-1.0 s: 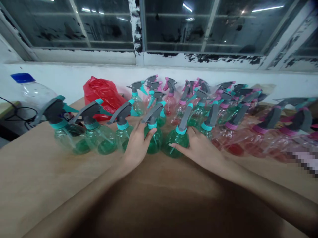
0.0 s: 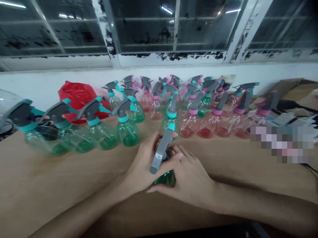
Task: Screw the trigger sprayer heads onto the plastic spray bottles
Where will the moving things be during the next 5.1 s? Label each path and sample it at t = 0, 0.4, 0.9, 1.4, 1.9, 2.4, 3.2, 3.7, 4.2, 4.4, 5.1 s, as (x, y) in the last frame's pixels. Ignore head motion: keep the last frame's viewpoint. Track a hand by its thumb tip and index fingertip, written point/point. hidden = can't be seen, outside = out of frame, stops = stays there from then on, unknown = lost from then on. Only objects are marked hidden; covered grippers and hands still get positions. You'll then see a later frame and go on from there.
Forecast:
green spray bottle with grey and teal trigger head: (164, 162) (165, 153) (161, 146) stops
left hand: (179, 154)/(175, 135) (173, 139)/(176, 130) (167, 136)/(172, 135) stops
right hand: (149, 191)/(161, 157) (190, 167)/(184, 148) (181, 161)/(174, 149) stops

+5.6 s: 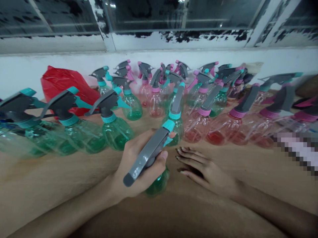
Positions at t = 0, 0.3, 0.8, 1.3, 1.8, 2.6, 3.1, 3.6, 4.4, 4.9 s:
left hand: (164, 153)/(174, 145) (164, 153)/(173, 150) (163, 154)/(171, 148) (164, 152)/(171, 152) (165, 151)/(172, 135) (165, 150)/(172, 137) (165, 147)/(168, 146) (165, 150)/(173, 139) (165, 150)/(172, 143) (166, 149)/(170, 139)

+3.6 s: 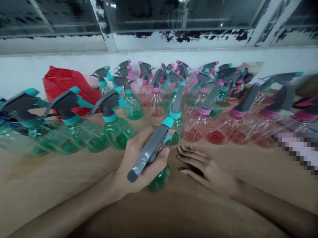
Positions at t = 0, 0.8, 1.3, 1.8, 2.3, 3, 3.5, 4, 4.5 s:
green spray bottle with grey and teal trigger head: (155, 163) (155, 162) (155, 163) (154, 163) (154, 164) (156, 171) (144, 147) (145, 131) (144, 126)
green spray bottle with grey and teal trigger head: (176, 118) (176, 118) (176, 118) (176, 118) (176, 118) (176, 118) (175, 122) (176, 123) (176, 126)
left hand: (166, 149)/(174, 138) (166, 149)/(172, 141) (166, 147)/(171, 138) (167, 148)/(172, 142) (170, 152)/(166, 152) (159, 165)/(155, 150) (150, 141)/(141, 133) (150, 125)/(146, 121) (148, 121)/(145, 120)
right hand: (185, 173)/(176, 160) (186, 172)/(176, 159) (185, 173)/(177, 159) (185, 173)/(177, 159) (185, 173)/(177, 158) (190, 141)/(188, 133) (166, 128)/(179, 117) (168, 128)/(179, 118) (168, 133)/(179, 120)

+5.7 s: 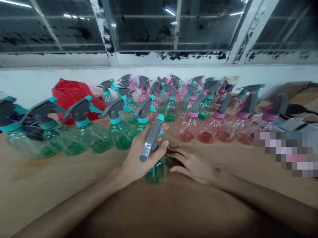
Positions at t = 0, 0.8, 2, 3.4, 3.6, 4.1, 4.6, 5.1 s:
green spray bottle with grey and teal trigger head: (155, 155) (157, 151) (149, 151) (142, 148) stops
left hand: (167, 142)/(168, 127) (168, 141)/(170, 127) (160, 148)/(165, 138) (149, 148)/(156, 137) (150, 149)/(156, 145) (149, 149)/(156, 143) (151, 146)/(157, 140) (150, 147)/(160, 131)
right hand: (171, 169)/(166, 154) (177, 159)/(170, 153) stops

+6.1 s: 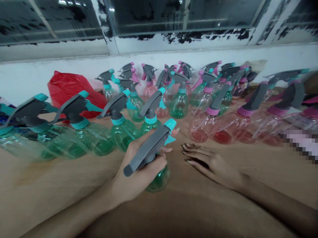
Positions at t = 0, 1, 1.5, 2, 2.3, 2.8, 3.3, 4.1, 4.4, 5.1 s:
left hand: (162, 157)/(175, 133) (162, 154)/(176, 137) (163, 156)/(170, 157) (163, 158)/(177, 140) (163, 157)/(174, 145) (159, 156)/(171, 153) (163, 156)/(176, 143) stops

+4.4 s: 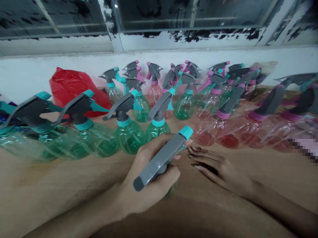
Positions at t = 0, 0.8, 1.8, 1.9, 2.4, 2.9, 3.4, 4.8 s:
green spray bottle with grey and teal trigger head: (163, 168) hidden (190, 173) (195, 167) (197, 138) (195, 125) (165, 124) (165, 124)
pink spray bottle with grey and pink trigger head: (216, 122) (216, 122) (216, 122) (216, 122) (216, 122) (216, 122) (216, 122) (198, 174)
right hand: (199, 169)/(188, 159) (199, 168)/(189, 159) (184, 205)/(186, 162) (181, 198)/(187, 160) (186, 150)/(195, 132) (183, 137)/(196, 111) (230, 130)/(237, 116) (199, 222)/(193, 162)

